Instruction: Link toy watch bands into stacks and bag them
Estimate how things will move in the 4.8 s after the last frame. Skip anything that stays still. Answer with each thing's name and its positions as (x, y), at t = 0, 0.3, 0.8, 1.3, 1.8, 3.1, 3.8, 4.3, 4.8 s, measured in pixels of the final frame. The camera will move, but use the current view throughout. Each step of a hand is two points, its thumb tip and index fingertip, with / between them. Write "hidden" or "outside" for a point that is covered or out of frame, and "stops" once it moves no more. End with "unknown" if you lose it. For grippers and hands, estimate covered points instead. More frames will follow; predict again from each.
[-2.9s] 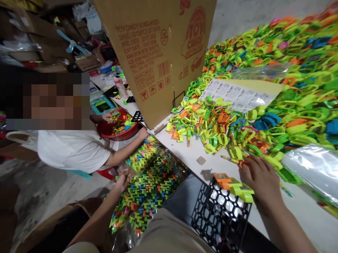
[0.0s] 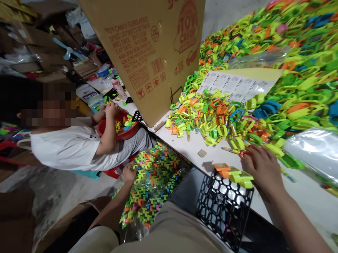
clear bag of toy watches: (149, 184) (150, 184) (137, 183) (112, 173) (121, 165) (129, 158) stops
left hand: (136, 166)/(134, 165) (136, 164)/(134, 163) (136, 163)/(137, 164) (134, 155)/(136, 155) (139, 149)/(141, 149) unknown
right hand: (247, 156)/(244, 151) (246, 156)/(243, 151) (243, 161)/(238, 155) (243, 160)/(244, 158) (246, 156)/(248, 157) (246, 159)/(249, 158) (252, 162)/(252, 158) (255, 163)/(254, 158) (255, 163)/(254, 158)

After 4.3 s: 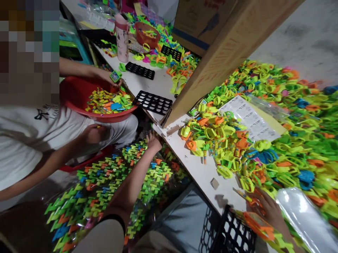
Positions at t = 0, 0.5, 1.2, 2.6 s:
clear bag of toy watches: (132, 176) (132, 176) (132, 176) (136, 202)

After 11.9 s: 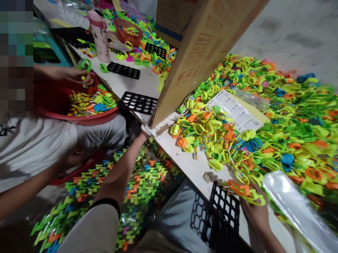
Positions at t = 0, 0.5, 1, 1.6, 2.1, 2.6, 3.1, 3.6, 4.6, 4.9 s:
black plastic grid rack: (224, 211) (224, 211) (224, 211) (224, 211) (224, 211) (224, 211) (224, 211) (221, 214) (222, 216) (221, 218)
orange toy watch: hidden hidden hidden hidden (238, 188) (240, 189) (252, 186) (250, 215) (260, 203) (239, 193)
right hand: (241, 192)/(243, 184) (242, 194)/(242, 185) (247, 194)/(243, 187) (248, 194)/(244, 187) (249, 194)/(243, 187) (250, 194)/(244, 188) (275, 199)/(268, 187) (276, 226)/(267, 207) (273, 215)/(261, 203) (246, 196)/(244, 198)

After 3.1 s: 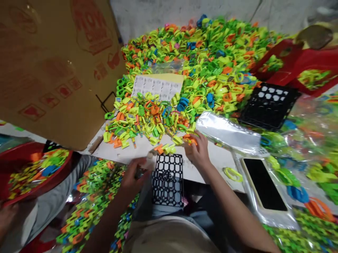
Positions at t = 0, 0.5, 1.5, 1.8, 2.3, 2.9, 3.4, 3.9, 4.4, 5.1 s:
orange toy watch: (189, 140) (197, 161) (197, 148) (187, 150) (178, 152) (173, 152) (174, 152) (173, 151) (172, 151) (156, 152)
yellow-green toy watch: hidden hidden hidden hidden hidden hidden (188, 130) (189, 153) (180, 151) (182, 150)
orange toy watch: hidden (189, 137) (189, 137) (189, 137) (189, 137) (189, 137) (189, 137) (189, 137) (189, 137) (186, 145)
left hand: (149, 171)/(147, 161) (175, 151)/(174, 141) (174, 150)/(173, 143) (174, 150)/(174, 143) (175, 152)/(174, 145) (174, 155)/(176, 145) (178, 156)/(176, 146) (176, 152)/(177, 147) (177, 153)/(179, 147) (123, 146)/(121, 144)
right hand: (193, 142)/(189, 136) (202, 159)/(195, 150) (185, 156)/(185, 151) (175, 154)/(178, 155) (174, 155)/(173, 156) (176, 145)/(171, 142) (178, 140)/(175, 138) (177, 155)/(178, 155) (176, 157)/(175, 158) (196, 152)/(196, 153)

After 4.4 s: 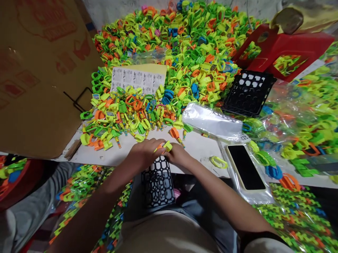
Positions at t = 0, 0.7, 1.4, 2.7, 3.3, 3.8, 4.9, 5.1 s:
black plastic grid rack: (158, 181) (157, 180) (157, 183) (156, 190) (157, 184) (160, 188) (157, 183) (156, 183)
orange toy watch: (160, 147) (142, 151) (144, 151) (147, 151) (146, 151) (150, 153) (153, 153) (153, 153)
orange toy watch: (174, 133) (172, 140) (159, 162) (143, 161) (139, 162) (140, 164) stops
yellow toy watch with picture face: hidden (104, 147) (131, 149) hidden (166, 173) (164, 165) stops
left hand: (162, 149)/(164, 142) (104, 148)/(102, 146) (120, 152)/(125, 146) unknown
right hand: (163, 152)/(163, 154) (183, 146)/(183, 146) (149, 165)/(147, 161) (146, 166)/(144, 166) (150, 178)/(151, 173) (152, 170)/(153, 166) unknown

